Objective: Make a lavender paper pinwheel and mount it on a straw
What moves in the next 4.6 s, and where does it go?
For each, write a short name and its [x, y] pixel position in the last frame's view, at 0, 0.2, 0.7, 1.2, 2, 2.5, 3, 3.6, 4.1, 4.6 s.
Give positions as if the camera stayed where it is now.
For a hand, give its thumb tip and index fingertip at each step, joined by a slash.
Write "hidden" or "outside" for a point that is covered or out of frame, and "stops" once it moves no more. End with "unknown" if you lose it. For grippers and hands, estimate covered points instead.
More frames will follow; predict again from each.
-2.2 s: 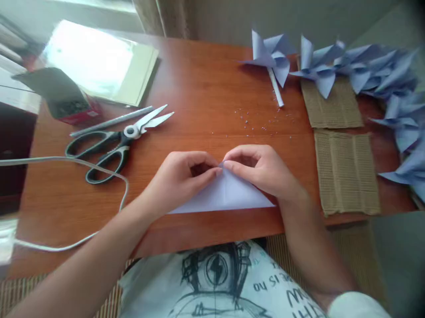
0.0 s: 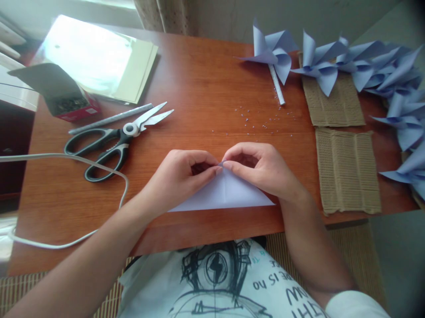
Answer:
lavender paper sheet: [223, 190] [222, 192] [223, 172] [216, 170] [216, 170] [217, 172] [216, 172] [219, 172] [217, 173] [218, 177]
left hand: [222, 168]/[221, 175] [220, 171]/[221, 176] [235, 203]/[230, 180] [234, 209]/[229, 179] [232, 209]/[229, 179] [247, 239]/[231, 189] [246, 242]/[232, 191] [246, 241]/[234, 191] [242, 237]/[233, 191] [225, 244]/[210, 193]
right hand: [223, 165]/[223, 166] [225, 167]/[223, 171] [224, 153]/[222, 159] [224, 152]/[221, 158] [222, 152]/[220, 157] [221, 152]/[219, 155] [222, 165]/[220, 155] [271, 192]/[265, 165] [234, 189]/[229, 167] [231, 190]/[227, 167]

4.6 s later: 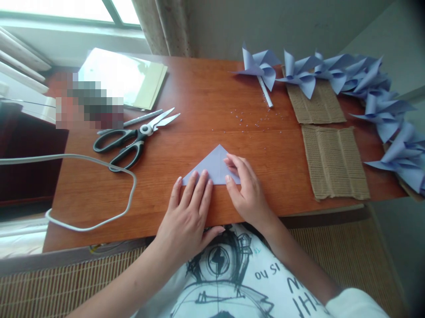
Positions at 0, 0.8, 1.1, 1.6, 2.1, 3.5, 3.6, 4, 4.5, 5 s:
lavender paper sheet: [218, 167] [217, 168] [217, 166] [221, 165] [222, 165] [231, 161] [230, 161] [234, 155] [228, 171] [226, 172]
left hand: [226, 226]/[212, 182] [224, 225]/[205, 183] [237, 225]/[223, 183] [228, 218]/[215, 179] [208, 214]/[199, 178] [223, 180]/[223, 175] [223, 176]/[221, 174] [227, 174]/[225, 175] [227, 179]/[231, 176] [227, 180]/[222, 173]
right hand: [230, 177]/[225, 156] [229, 177]/[223, 156] [233, 176]/[228, 155] [237, 170]/[236, 151] [244, 164]/[240, 150] [244, 169]/[252, 151] [242, 172]/[250, 151] [242, 186]/[231, 168] [230, 183]/[222, 166] [230, 183]/[221, 168]

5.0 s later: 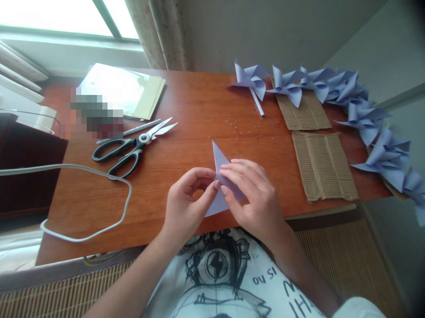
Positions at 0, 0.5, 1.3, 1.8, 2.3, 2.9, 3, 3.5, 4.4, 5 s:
lavender paper sheet: [222, 178] [223, 178] [226, 185] [227, 184] [230, 181] [229, 182] [229, 182] [230, 187] [224, 177] [233, 192]
left hand: [223, 185]/[218, 179] [222, 184]/[218, 180] [220, 184]/[222, 179] [212, 181]/[209, 167] [219, 178]/[214, 179] [218, 176]/[214, 179] [218, 177]/[214, 179] [219, 183]/[215, 187] [216, 176]/[211, 179] [225, 188]/[225, 193]
right hand: [226, 188]/[217, 174] [226, 185]/[218, 173] [225, 189]/[218, 176] [230, 181]/[231, 174] [234, 175]/[236, 173] [234, 175]/[236, 173] [234, 175]/[236, 173] [233, 176]/[235, 178] [238, 183]/[239, 175] [232, 179]/[233, 182]

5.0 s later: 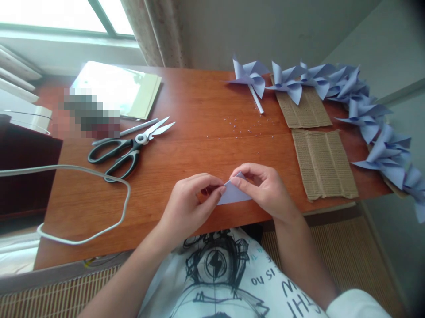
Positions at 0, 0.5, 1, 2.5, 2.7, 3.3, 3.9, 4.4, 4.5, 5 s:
lavender paper sheet: [232, 193] [240, 182] [234, 189] [227, 192] [220, 183] [212, 176] [208, 149] [137, 147] [131, 153] [184, 171]
black and white scissors: [137, 142] [137, 142] [137, 142] [137, 142] [137, 142] [137, 142] [137, 142] [137, 142] [136, 139] [184, 145]
left hand: [224, 189]/[224, 194] [217, 186]/[215, 185] [210, 184]/[215, 187] [216, 183]/[216, 189] [210, 178]/[209, 183] [202, 168]/[200, 174] [202, 158]/[205, 157] [134, 154]/[139, 150] [130, 159]/[133, 155] [187, 179]/[191, 176]
right hand: [231, 179]/[232, 183] [250, 166]/[251, 167] [239, 174]/[240, 177] [229, 181]/[231, 188] [230, 183]/[231, 189] [234, 182]/[235, 190] [223, 173]/[220, 175] [218, 178]/[215, 181] [217, 179]/[214, 182] [222, 174]/[214, 172]

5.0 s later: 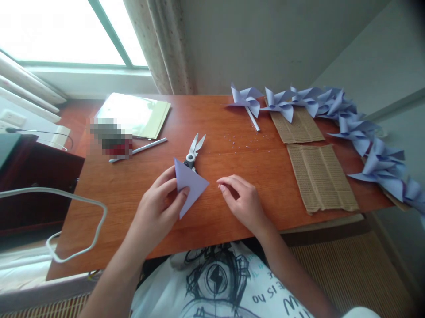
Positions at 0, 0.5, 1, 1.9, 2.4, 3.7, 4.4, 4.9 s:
lavender paper sheet: [189, 185] [221, 189] [218, 191] [199, 150] [197, 156] [197, 155] [199, 156] [193, 154]
black and white scissors: [190, 162] [218, 164] [221, 166] [228, 169] [228, 165] [227, 167] [229, 166] [234, 155]
left hand: [192, 192]/[195, 189] [220, 190]/[227, 183] [218, 193]/[225, 185] [201, 153]/[202, 156] [198, 158]/[199, 164] [200, 160]/[200, 165] [201, 160]/[201, 164] [194, 156]/[195, 154]
right hand: [224, 187]/[216, 185] [233, 184]/[228, 179] [242, 184]/[234, 173] [233, 188]/[234, 171] [244, 186]/[223, 176] [224, 189]/[227, 168] [223, 188]/[227, 171] [234, 174]/[237, 162]

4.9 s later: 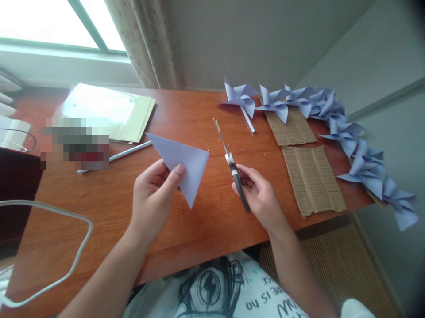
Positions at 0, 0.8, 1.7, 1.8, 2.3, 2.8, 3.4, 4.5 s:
lavender paper sheet: [185, 165] [176, 163] [185, 166] [186, 165] [193, 166] [203, 165] [206, 171] [193, 179]
black and white scissors: [232, 165] [203, 175] [262, 164] [261, 164] [262, 168] stops
left hand: [186, 168]/[187, 165] [177, 165]/[180, 166] [186, 168]/[187, 170] [187, 169]/[189, 169] [201, 173]/[201, 171] [207, 176]/[207, 163] [194, 182]/[198, 157] [182, 162]/[190, 163]
right hand: [231, 184]/[233, 169] [210, 190]/[211, 174] [264, 178]/[268, 166] [265, 178]/[268, 165] [195, 192]/[206, 156] [205, 190]/[209, 155] [218, 181]/[209, 156] [230, 169]/[236, 144]

